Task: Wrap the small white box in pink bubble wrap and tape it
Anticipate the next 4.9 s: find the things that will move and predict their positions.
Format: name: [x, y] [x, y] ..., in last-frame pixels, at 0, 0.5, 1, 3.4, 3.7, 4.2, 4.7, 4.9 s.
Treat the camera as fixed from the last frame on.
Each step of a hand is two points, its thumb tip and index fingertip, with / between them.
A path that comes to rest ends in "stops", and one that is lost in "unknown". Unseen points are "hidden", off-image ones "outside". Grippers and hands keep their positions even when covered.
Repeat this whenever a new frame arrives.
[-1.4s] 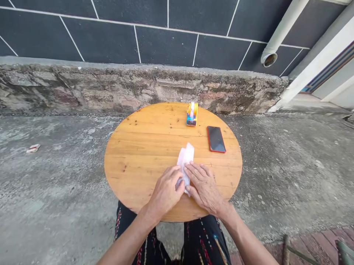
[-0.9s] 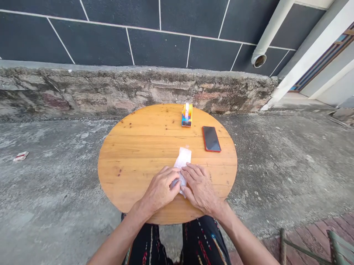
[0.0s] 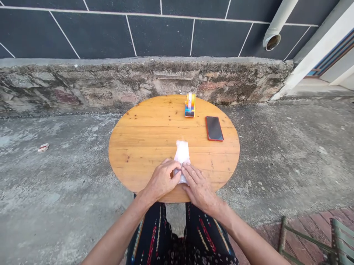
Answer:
pink bubble wrap: [181, 158] [181, 158] [181, 161] [180, 154] [181, 154] [181, 151] [181, 150] [179, 158]
small white box: hidden hidden hidden [181, 161] [181, 160] [181, 152] [182, 149] [180, 159]
left hand: [177, 172]/[182, 172] [177, 171]/[181, 171] [178, 151]/[177, 153] [177, 169]/[183, 155] [178, 165]/[183, 155] [179, 149]/[181, 152] [183, 144]/[179, 151] [180, 152]/[178, 158]
right hand: [187, 185]/[180, 169] [187, 180]/[179, 168] [185, 181]/[179, 169] [183, 166]/[179, 158] [181, 167]/[180, 158] [180, 156]/[181, 149] [183, 149]/[183, 146] [182, 157]/[182, 154]

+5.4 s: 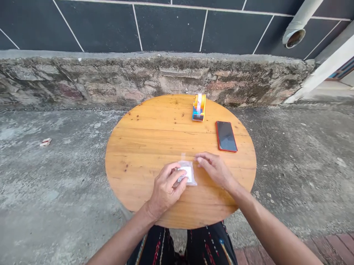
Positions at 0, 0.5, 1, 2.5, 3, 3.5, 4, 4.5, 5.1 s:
right hand: [198, 160]/[194, 160] [188, 149]/[183, 151] [189, 151]/[187, 155] [183, 151]/[185, 155] [186, 152]/[184, 154] [184, 152]/[179, 151] [184, 156]/[181, 154] [185, 162]/[184, 161] [186, 166]/[183, 167]

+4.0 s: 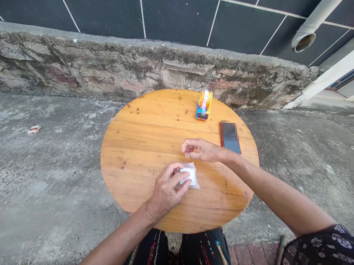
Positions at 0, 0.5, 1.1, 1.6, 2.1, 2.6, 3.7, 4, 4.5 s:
left hand: [186, 180]/[189, 176] [186, 180]/[189, 176] [187, 181]/[187, 175] [187, 180]/[185, 170] [187, 181]/[188, 173] [187, 180]/[188, 174] [188, 180]/[186, 167] [186, 185]/[186, 167] [184, 183]/[188, 171]
right hand: [188, 157]/[185, 154] [189, 163]/[188, 162] [190, 167]/[187, 169] [191, 174]/[183, 166] [204, 172]/[192, 162] [199, 168]/[189, 170] [191, 184]/[190, 165] [192, 183]/[190, 162] [190, 184]/[186, 169]

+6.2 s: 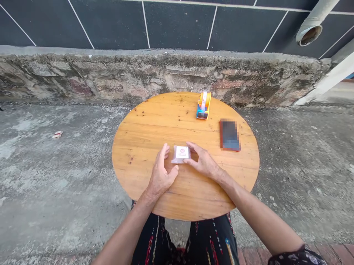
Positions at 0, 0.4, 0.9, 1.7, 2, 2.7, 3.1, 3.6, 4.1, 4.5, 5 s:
pink bubble wrap: [181, 155] [182, 155] [189, 149] [191, 148] [189, 151] [189, 152] [189, 153] [189, 157] stops
small white box: [182, 152] [182, 154] [189, 148] [191, 150] [190, 150] [189, 151] [189, 151] [189, 155] stops
left hand: [176, 167]/[167, 144] [174, 164]/[164, 144] [179, 139]/[179, 135] [184, 146]/[184, 135] [184, 144]/[184, 138] [181, 144]/[181, 138] [182, 149]/[182, 138] [182, 156]/[186, 142] stops
right hand: [186, 161]/[186, 142] [185, 165]/[187, 142] [191, 156]/[194, 139] [196, 156]/[198, 139] [191, 159]/[199, 139] [192, 160]/[191, 142] [193, 162]/[195, 138] [192, 166]/[191, 144] [196, 153]/[191, 152] [188, 153]/[187, 154] [190, 151]/[186, 151]

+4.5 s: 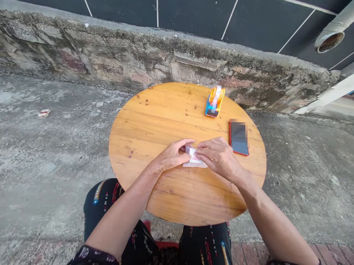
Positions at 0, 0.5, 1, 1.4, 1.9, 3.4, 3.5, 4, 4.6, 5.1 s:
small white box: [195, 155] [196, 156] [195, 156] [196, 156] [195, 155] [196, 157] [196, 157] [198, 157] [198, 167] [196, 172]
strip of clear tape: hidden hidden hidden hidden hidden hidden hidden [210, 145] [214, 138] [216, 128]
left hand: [188, 157]/[195, 142] [189, 157]/[195, 142] [189, 157]/[196, 143] [189, 157]/[196, 143] [189, 157]/[196, 144] [197, 159]/[192, 135] [197, 159]/[192, 134] [195, 165]/[197, 136] [200, 175]/[197, 137] [203, 165]/[196, 135]
right hand: [198, 154]/[196, 155] [201, 152]/[195, 151] [200, 152]/[196, 153] [202, 153]/[198, 151] [199, 151]/[197, 152] [203, 147]/[202, 151] [204, 147]/[203, 151] [212, 142]/[211, 146] [217, 132]/[215, 137] [219, 122]/[218, 127]

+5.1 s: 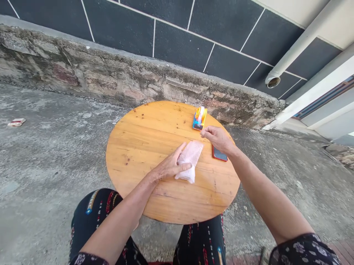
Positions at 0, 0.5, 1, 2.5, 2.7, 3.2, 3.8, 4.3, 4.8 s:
pink bubble wrap: [189, 160] [188, 160] [187, 160] [192, 159] [192, 160] [192, 160] [184, 156] stops
left hand: [192, 165]/[186, 143] [183, 152]/[183, 153] [182, 151]/[181, 152] [182, 152]/[177, 158] [184, 155]/[179, 159] [191, 155]/[184, 155] [169, 148]/[165, 151] [167, 146]/[165, 147] [164, 148]/[161, 141]
right hand: [203, 133]/[202, 137] [198, 132]/[199, 135] [198, 130]/[200, 137] [205, 150]/[204, 155] [205, 150]/[203, 156] [205, 150]/[203, 155] [204, 150]/[202, 153] [203, 148]/[201, 150] [205, 149]/[201, 149]

